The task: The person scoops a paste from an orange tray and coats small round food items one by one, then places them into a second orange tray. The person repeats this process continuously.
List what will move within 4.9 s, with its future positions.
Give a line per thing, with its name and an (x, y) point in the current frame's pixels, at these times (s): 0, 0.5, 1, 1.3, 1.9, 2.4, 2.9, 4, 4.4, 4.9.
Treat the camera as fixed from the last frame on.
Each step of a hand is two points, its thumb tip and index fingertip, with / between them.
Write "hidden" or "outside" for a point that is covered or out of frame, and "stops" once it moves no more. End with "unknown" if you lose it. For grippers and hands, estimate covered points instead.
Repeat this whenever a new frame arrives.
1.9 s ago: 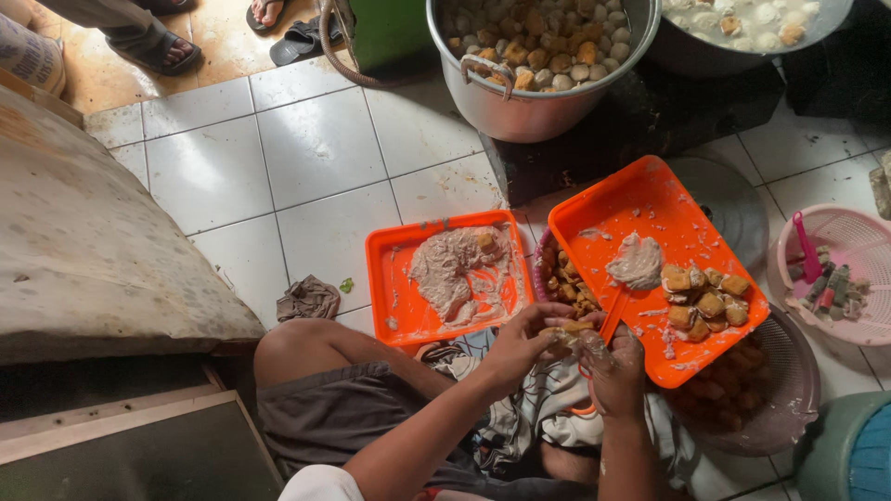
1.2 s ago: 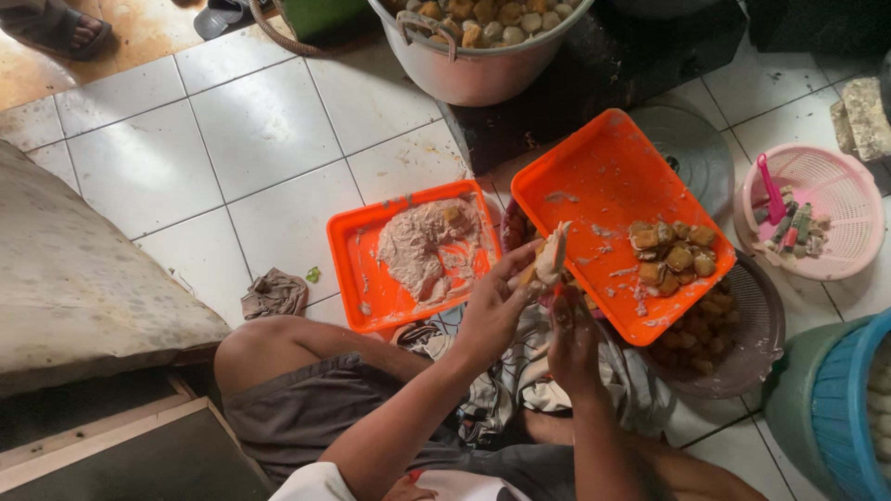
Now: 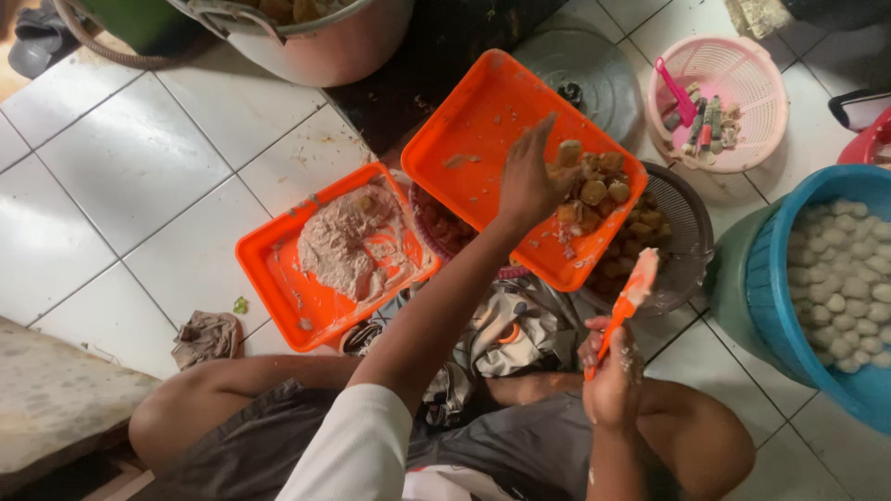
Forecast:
orange plastic spatula: (625, 306) (590, 298) (556, 312) (474, 280) (372, 264) (350, 256) (374, 247) (407, 287) (438, 287) (592, 293)
fried tofu piece: (568, 153) (560, 137) stops
fried tofu piece: hidden hidden hidden (436, 247) (314, 302) (353, 289) (386, 294) (374, 269) (373, 241) (578, 147)
left hand: (571, 170)/(547, 127) (454, 236)/(447, 223) (467, 229)/(462, 217) (415, 257)/(411, 249) (290, 307)/(288, 296) (332, 290)/(330, 290) (359, 301)/(374, 292) (337, 294)/(336, 269) (368, 261)/(371, 242) (534, 174)/(521, 160)
right hand: (622, 332)/(594, 329) (578, 321)/(554, 334) (543, 336)/(526, 342) (468, 312)/(466, 303) (369, 279)/(365, 283) (341, 300)/(356, 280) (373, 296)/(377, 277) (417, 310)/(425, 292) (457, 313)/(444, 311) (591, 316)/(567, 315)

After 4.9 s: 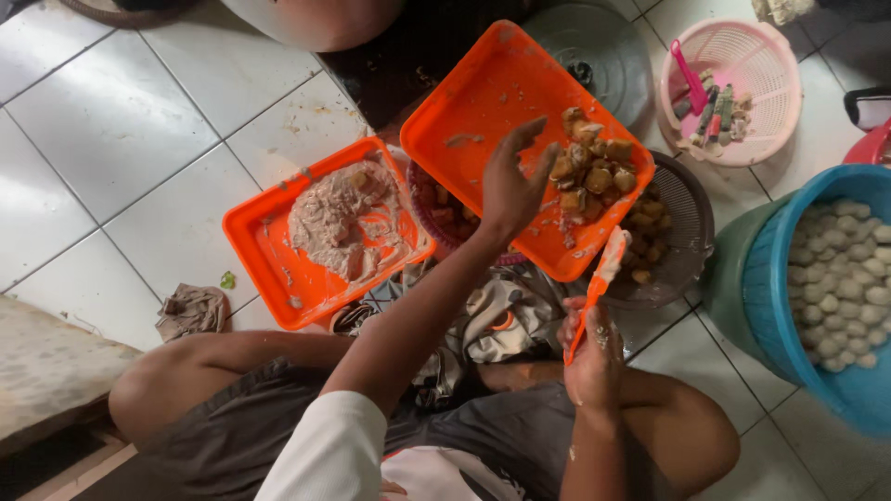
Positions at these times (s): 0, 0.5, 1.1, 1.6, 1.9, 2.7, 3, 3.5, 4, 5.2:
orange plastic spatula: (599, 285) (582, 277) (498, 243) (429, 238) (406, 233) (353, 219) (349, 217) (396, 252) (436, 252) (586, 284)
fried tofu piece: hidden hidden (461, 264) (392, 306) (379, 314) (370, 316) (330, 274) (359, 230) (381, 250) (505, 184)
left hand: (546, 157)/(533, 141) (475, 211)/(470, 184) (448, 269)/(445, 256) (395, 304)/(398, 311) (380, 313)/(383, 324) (374, 314)/(378, 323) (337, 268)/(333, 274) (352, 253)/(338, 229) (379, 281)/(373, 241) (519, 196)/(501, 179)
right hand: (596, 309)/(571, 306) (589, 301)/(557, 302) (467, 299)/(478, 287) (433, 268)/(424, 266) (412, 247)/(409, 247) (362, 229)/(363, 237) (371, 232)/(368, 238) (416, 280)/(414, 269) (462, 276)/(458, 257) (588, 308)/(567, 296)

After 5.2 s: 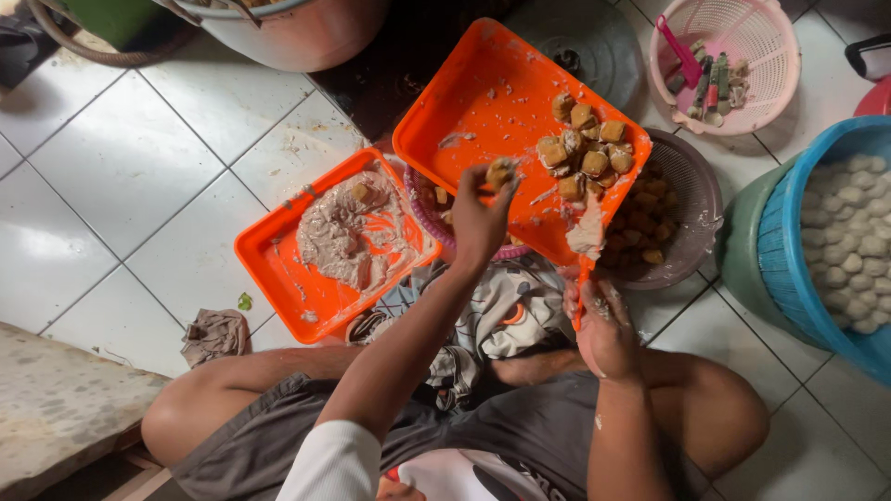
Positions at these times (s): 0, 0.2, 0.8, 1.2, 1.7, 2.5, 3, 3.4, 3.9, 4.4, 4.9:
orange plastic spatula: (585, 262) (615, 263) (590, 261) (524, 254) (442, 245) (411, 250) (445, 267) (430, 277) (599, 258) (636, 263) (463, 241)
fried tofu piece: (498, 174) (554, 127) stops
fried tofu piece: hidden hidden hidden (470, 258) (431, 273) (404, 264) (394, 258) (391, 266) (500, 214) (551, 179) (551, 179)
left hand: (512, 183)/(493, 168) (553, 135)/(531, 98) (493, 223)/(487, 202) (471, 264)/(465, 253) (419, 285)/(413, 272) (373, 277)/(366, 256) (352, 302)/(359, 249) (365, 305)/(362, 260) (495, 229)/(487, 198) (479, 245)/(475, 241) (468, 251)/(465, 242)
right hand: (589, 285)/(567, 275) (618, 289)/(593, 276) (597, 287)/(563, 290) (505, 291)/(502, 291) (424, 295)/(427, 284) (423, 279)/(415, 290) (452, 291)/(452, 281) (444, 302)/(452, 285) (598, 295)/(578, 293) (639, 290)/(602, 286) (471, 279)/(460, 273)

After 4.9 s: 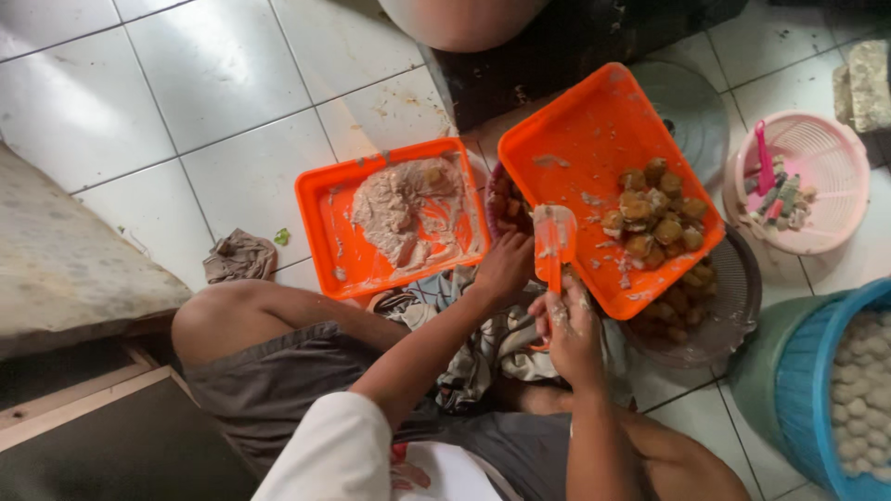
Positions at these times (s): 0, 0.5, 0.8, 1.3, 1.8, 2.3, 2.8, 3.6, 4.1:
orange plastic spatula: (554, 253) (456, 227) (433, 218) (445, 220) (493, 226) (510, 252) (548, 275) (705, 332) (667, 320)
fried tofu piece: hidden (379, 264) (401, 277) (413, 266) (458, 262) (487, 230) (493, 221) hidden hidden
left hand: (528, 264)/(527, 255) (371, 267)/(369, 267) (397, 274)/(393, 278) (417, 263)/(413, 247) (459, 249)/(465, 251) (479, 263)/(464, 209) (499, 238)/(504, 218) (591, 253)/(585, 243) (549, 209)/(542, 181)
right hand: (551, 291)/(538, 281) (456, 240)/(455, 237) (433, 221)/(429, 223) (445, 242)/(445, 238) (481, 261)/(485, 253) (533, 273)/(527, 269) (563, 299)/(571, 284) (709, 355)/(670, 343) (671, 350)/(633, 339)

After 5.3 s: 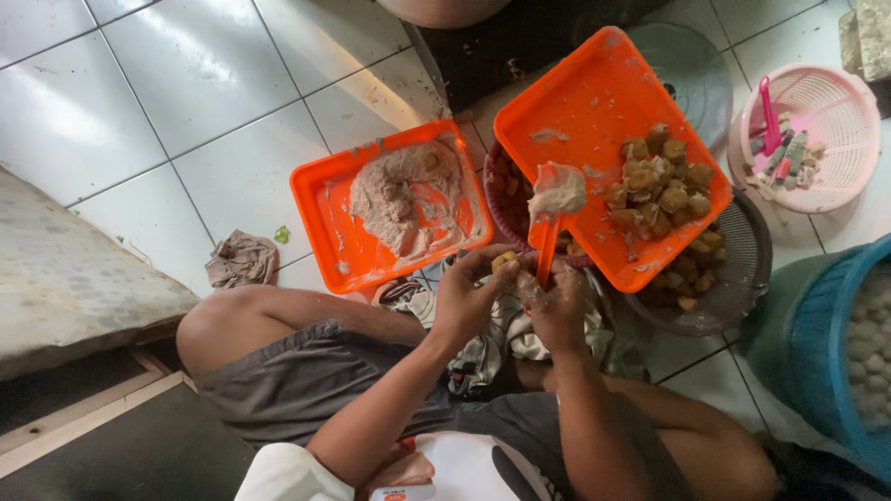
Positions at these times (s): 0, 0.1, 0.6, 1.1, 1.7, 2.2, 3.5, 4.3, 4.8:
orange plastic spatula: (548, 227) (562, 224) (537, 253) (566, 257) (626, 284) (696, 306) (452, 247) (440, 218) (481, 204)
fried tofu piece: (505, 262) (516, 262) (509, 226) (532, 259) (544, 216) (604, 164) stops
fried tofu piece: hidden hidden hidden hidden hidden hidden (365, 244) (415, 248) (463, 249)
left hand: (509, 266)/(511, 252) (502, 264)/(510, 253) (497, 240)/(496, 228) (510, 286)/(519, 229) (553, 237)/(550, 209) (616, 205)/(606, 196) (363, 247)/(369, 244) (403, 234)/(413, 249) (457, 255)/(458, 269)
right hand: (516, 273)/(520, 266) (521, 266)/(524, 260) (552, 274)/(523, 282) (571, 276)/(573, 265) (626, 306)/(626, 299) (700, 328)/(663, 318) (460, 257)/(466, 252) (431, 264)/(436, 243) (472, 251)/(468, 233)

